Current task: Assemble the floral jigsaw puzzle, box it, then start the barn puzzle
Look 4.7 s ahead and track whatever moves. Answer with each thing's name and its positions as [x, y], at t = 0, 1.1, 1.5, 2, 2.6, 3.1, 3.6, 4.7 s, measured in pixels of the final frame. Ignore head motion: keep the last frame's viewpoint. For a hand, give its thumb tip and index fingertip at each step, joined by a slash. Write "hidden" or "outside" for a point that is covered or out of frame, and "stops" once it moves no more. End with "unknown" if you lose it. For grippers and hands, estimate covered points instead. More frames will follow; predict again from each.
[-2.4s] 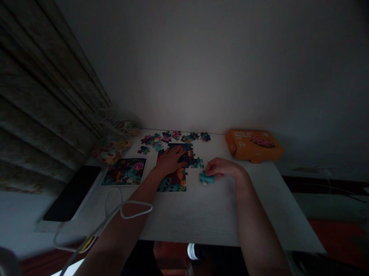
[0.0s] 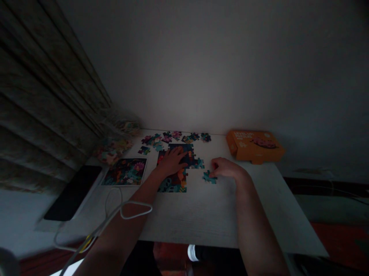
white and green puzzle piece: [157, 138] [157, 138] [159, 141] [196, 156] [202, 154] [204, 151] [202, 156] [215, 153]
left hand: [186, 164]/[188, 153] [161, 145]/[157, 141] [160, 146]/[156, 136] [193, 161]/[195, 152] [186, 161]/[189, 155] [186, 161]/[189, 153] [186, 169]/[189, 156] [161, 150]/[160, 144]
right hand: [211, 177]/[215, 172] [208, 156]/[213, 159] [206, 153]/[210, 157] [198, 160]/[200, 160] [205, 154]/[206, 153] [206, 152]/[206, 148] [204, 156]/[205, 153] [211, 155]/[211, 150]

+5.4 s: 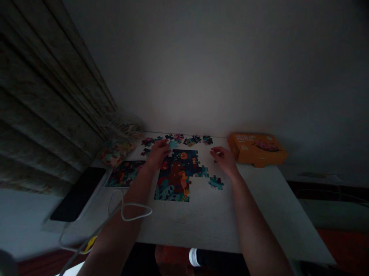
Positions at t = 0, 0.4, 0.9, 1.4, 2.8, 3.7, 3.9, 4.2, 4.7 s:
teal and navy puzzle piece: [216, 182] [216, 182] [216, 182] [216, 182] [216, 182] [213, 180] [212, 179] stops
light teal puzzle piece: [174, 144] [198, 155] [203, 159] [200, 170] [197, 175] stops
left hand: [171, 145]/[169, 142] [195, 158]/[190, 157] [190, 164]/[193, 157] [184, 167]/[187, 155] [188, 168]/[191, 160] [196, 181]/[200, 174] [194, 181]/[199, 173] [194, 176]/[199, 172] [187, 162]/[185, 153]
right hand: [209, 150]/[210, 151] [202, 156]/[201, 152] [205, 158]/[205, 156] [203, 170]/[203, 168] [199, 176]/[200, 166] [216, 188]/[214, 178] [215, 187]/[215, 178] [214, 185]/[214, 177] [213, 176]/[210, 172]

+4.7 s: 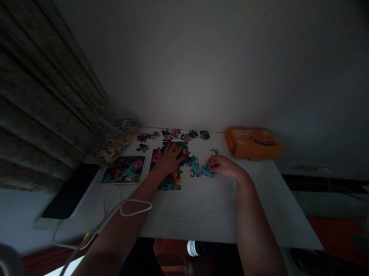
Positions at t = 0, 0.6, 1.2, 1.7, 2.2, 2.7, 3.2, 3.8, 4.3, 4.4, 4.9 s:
teal and navy puzzle piece: [208, 172] [203, 182] [207, 172] stops
dark green leafy puzzle piece: [142, 147] [142, 147] [142, 147] [142, 147] [142, 147] [142, 147] [145, 147] [167, 141] [196, 155] [196, 155] [194, 153]
left hand: [183, 157]/[182, 149] [182, 157]/[180, 147] [183, 158]/[181, 148] [195, 167]/[198, 157] [200, 171]/[201, 161] [172, 148]/[171, 141] [149, 149]/[144, 139] [173, 146]/[170, 139] [194, 154]/[195, 153] [193, 153]/[193, 149] [196, 158]/[193, 151]
right hand: [209, 170]/[207, 167] [205, 182]/[206, 180] [207, 171]/[210, 171] [207, 171]/[207, 172] [209, 159]/[211, 158] [212, 153]/[213, 148] [213, 147]/[214, 144] [207, 145]/[206, 146] [197, 155]/[195, 151] stops

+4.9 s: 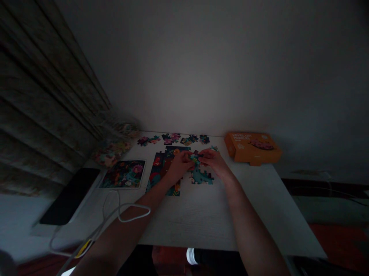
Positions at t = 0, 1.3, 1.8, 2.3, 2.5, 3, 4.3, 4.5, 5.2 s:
dark green leafy puzzle piece: [194, 157] [150, 152] stops
purple and pink puzzle piece: [142, 141] hidden [143, 142] [195, 157] [195, 161] [208, 152] [215, 179] [215, 179] [214, 170]
left hand: [196, 163]/[193, 155] [148, 145]/[147, 143] [148, 144]/[142, 138] [191, 162]/[191, 155] [194, 164]/[195, 158] [194, 164]/[197, 161] [202, 188]/[208, 182] [201, 188]/[207, 183] [204, 173]/[204, 168]
right hand: [197, 158]/[198, 156] [207, 150]/[207, 151] [209, 149]/[209, 151] [201, 154]/[198, 155] [200, 158]/[198, 157] [208, 151]/[208, 149] [212, 176]/[217, 173] [212, 176]/[217, 173] [212, 165]/[213, 166]

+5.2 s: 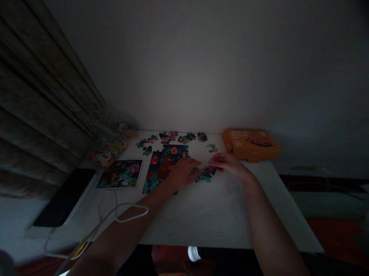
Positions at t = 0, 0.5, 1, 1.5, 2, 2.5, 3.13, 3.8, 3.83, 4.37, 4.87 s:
purple and pink puzzle piece: [212, 168] [203, 166] [150, 144] hidden hidden hidden hidden [148, 144] stops
pink flower puzzle piece: [165, 140] [165, 140] [165, 140] [162, 140] [160, 141] [156, 141] stops
left hand: [202, 172]/[202, 166] [196, 165]/[201, 162] [147, 143]/[149, 141] [161, 146]/[166, 141] [158, 145]/[158, 142] [155, 140]/[155, 141] [151, 143]/[149, 140] [144, 148]/[142, 140] [146, 149]/[142, 140] [151, 150]/[145, 140] [146, 150]/[144, 142]
right hand: [209, 163]/[211, 164] [203, 162]/[205, 163] [210, 153]/[212, 156] [210, 153]/[211, 156] [210, 154]/[211, 156] [210, 154]/[211, 156] [211, 158]/[211, 151] stops

